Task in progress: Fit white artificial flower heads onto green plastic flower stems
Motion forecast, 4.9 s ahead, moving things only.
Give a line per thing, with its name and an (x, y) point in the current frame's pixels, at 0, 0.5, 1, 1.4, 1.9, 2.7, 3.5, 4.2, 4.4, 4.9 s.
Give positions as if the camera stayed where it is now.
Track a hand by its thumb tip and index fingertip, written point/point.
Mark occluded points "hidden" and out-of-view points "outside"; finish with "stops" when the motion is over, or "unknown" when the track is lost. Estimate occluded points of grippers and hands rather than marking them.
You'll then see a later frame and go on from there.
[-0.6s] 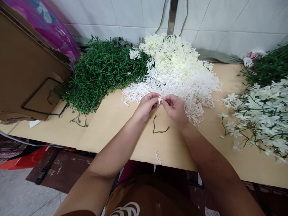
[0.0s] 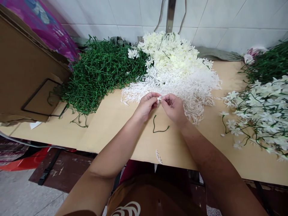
green forked plastic stem: (157, 131) (157, 131) (157, 131) (157, 131) (157, 131) (157, 131) (152, 112) (147, 116) stops
white artificial flower head: (159, 99) (160, 99) (160, 99) (160, 99) (161, 99) (162, 100) (163, 105) (162, 104) (161, 104) (160, 104)
left hand: (159, 100)/(159, 97) (160, 101)/(159, 97) (161, 101)/(159, 97) (163, 99)/(160, 98) (165, 99)/(161, 97) (161, 104)/(156, 103) (158, 111)/(158, 109) (162, 108)/(159, 107) (160, 107)/(158, 108) (158, 108)/(156, 109)
right hand: (161, 100)/(162, 103) (162, 102)/(163, 104) (164, 102)/(166, 104) (164, 101)/(166, 103) (164, 100)/(165, 102) (161, 97)/(165, 100) (161, 107)/(165, 106) (160, 106)/(165, 106) (158, 106)/(165, 106) (157, 107)/(162, 106)

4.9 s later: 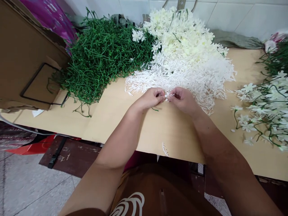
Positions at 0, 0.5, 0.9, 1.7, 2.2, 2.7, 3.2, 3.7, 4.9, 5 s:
green forked plastic stem: (154, 108) (154, 110) (154, 106) (156, 108) (158, 108) (162, 107) (156, 109) (157, 103) stops
white artificial flower head: (167, 95) (165, 98) (170, 93) (168, 92) (168, 93) (169, 92) (171, 98) (169, 110) stops
left hand: (165, 99)/(163, 100) (164, 100)/(163, 100) (169, 92)/(166, 98) (167, 93)/(165, 100) (166, 92)/(164, 98) (167, 93)/(163, 98) (173, 91)/(165, 100) (167, 85)/(165, 95) (160, 77)/(159, 78) (162, 78)/(161, 79)
right hand: (165, 98)/(169, 97) (165, 99)/(170, 99) (166, 95)/(171, 95) (166, 93)/(171, 97) (166, 93)/(171, 99) (164, 93)/(169, 98) (168, 104)/(173, 105) (165, 61)/(161, 60) (166, 78)/(170, 78) (165, 79)/(168, 78)

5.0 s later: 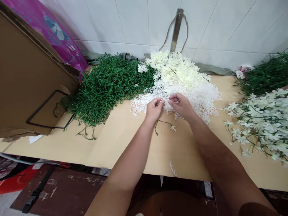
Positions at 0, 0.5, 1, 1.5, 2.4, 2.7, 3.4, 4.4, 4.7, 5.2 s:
left hand: (165, 101)/(164, 101) (166, 103)/(165, 107) (164, 105)/(164, 109) (157, 100)/(159, 99) (164, 105)/(166, 106) (152, 95)/(152, 98) (164, 102)/(163, 103) (144, 99)/(146, 96) (151, 99)/(153, 99) (156, 84)/(157, 84)
right hand: (168, 101)/(170, 101) (170, 102)/(171, 105) (166, 106)/(170, 110) (168, 101)/(171, 107) (163, 106)/(169, 111) (150, 118)/(159, 123) (160, 104)/(164, 111) unknown

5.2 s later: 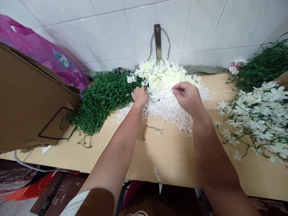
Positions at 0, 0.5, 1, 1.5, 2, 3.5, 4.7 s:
white artificial flower head: (159, 133) (159, 133) (159, 133) (159, 133) (159, 133) hidden (151, 133)
white artificial flower head: hidden (144, 91) (151, 112) (151, 112) (151, 110) (154, 114) (148, 115)
left hand: (145, 92)/(146, 91) (144, 93)/(142, 90) (152, 112)/(148, 110) (150, 113)/(149, 111) (149, 113)/(149, 111) (148, 133)/(149, 136) (148, 112)/(145, 116)
right hand: (173, 91)/(172, 92) (160, 100)/(159, 102) (155, 110)/(155, 110) (154, 112)/(154, 113) (153, 112)/(152, 111) (149, 112)/(155, 109) (144, 116)/(150, 114)

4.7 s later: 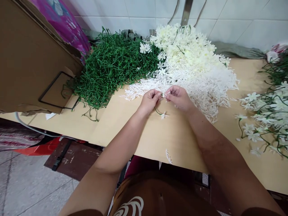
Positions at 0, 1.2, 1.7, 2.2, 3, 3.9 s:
white artificial flower head: (163, 115) (169, 114) (160, 117) (163, 115) (168, 115) (160, 119)
white artificial flower head: (164, 95) (163, 96) (161, 97) (162, 98) (162, 95) (160, 100)
left hand: (163, 93)/(160, 96) (162, 96)/(161, 96) (160, 98)/(159, 100) (162, 98)/(159, 100) (160, 98)/(158, 101) (158, 100)/(156, 104)
right hand: (163, 94)/(167, 94) (160, 95)/(166, 96) (160, 98)/(164, 98) (158, 98)/(163, 98) (158, 96)/(164, 97) (160, 100)/(162, 103)

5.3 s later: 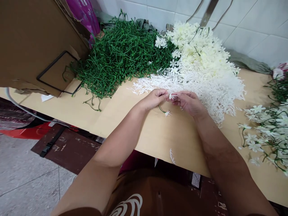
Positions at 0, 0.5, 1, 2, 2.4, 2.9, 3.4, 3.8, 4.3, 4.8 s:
left hand: (174, 95)/(168, 100) (171, 97)/(167, 101) (174, 95)/(166, 101) (176, 93)/(167, 101) (176, 93)/(169, 103) (177, 92)/(169, 100) (177, 92)/(166, 99) (173, 94)/(168, 100) (176, 93)/(169, 101) (180, 93)/(169, 100)
right hand: (176, 96)/(173, 95) (169, 100)/(173, 98) (167, 100)/(172, 98) (169, 99)/(173, 97) (167, 100)/(174, 99) (173, 96)/(175, 95) (170, 98)/(175, 97) (167, 98)/(173, 98) (168, 97)/(174, 98) (174, 97)/(175, 97)

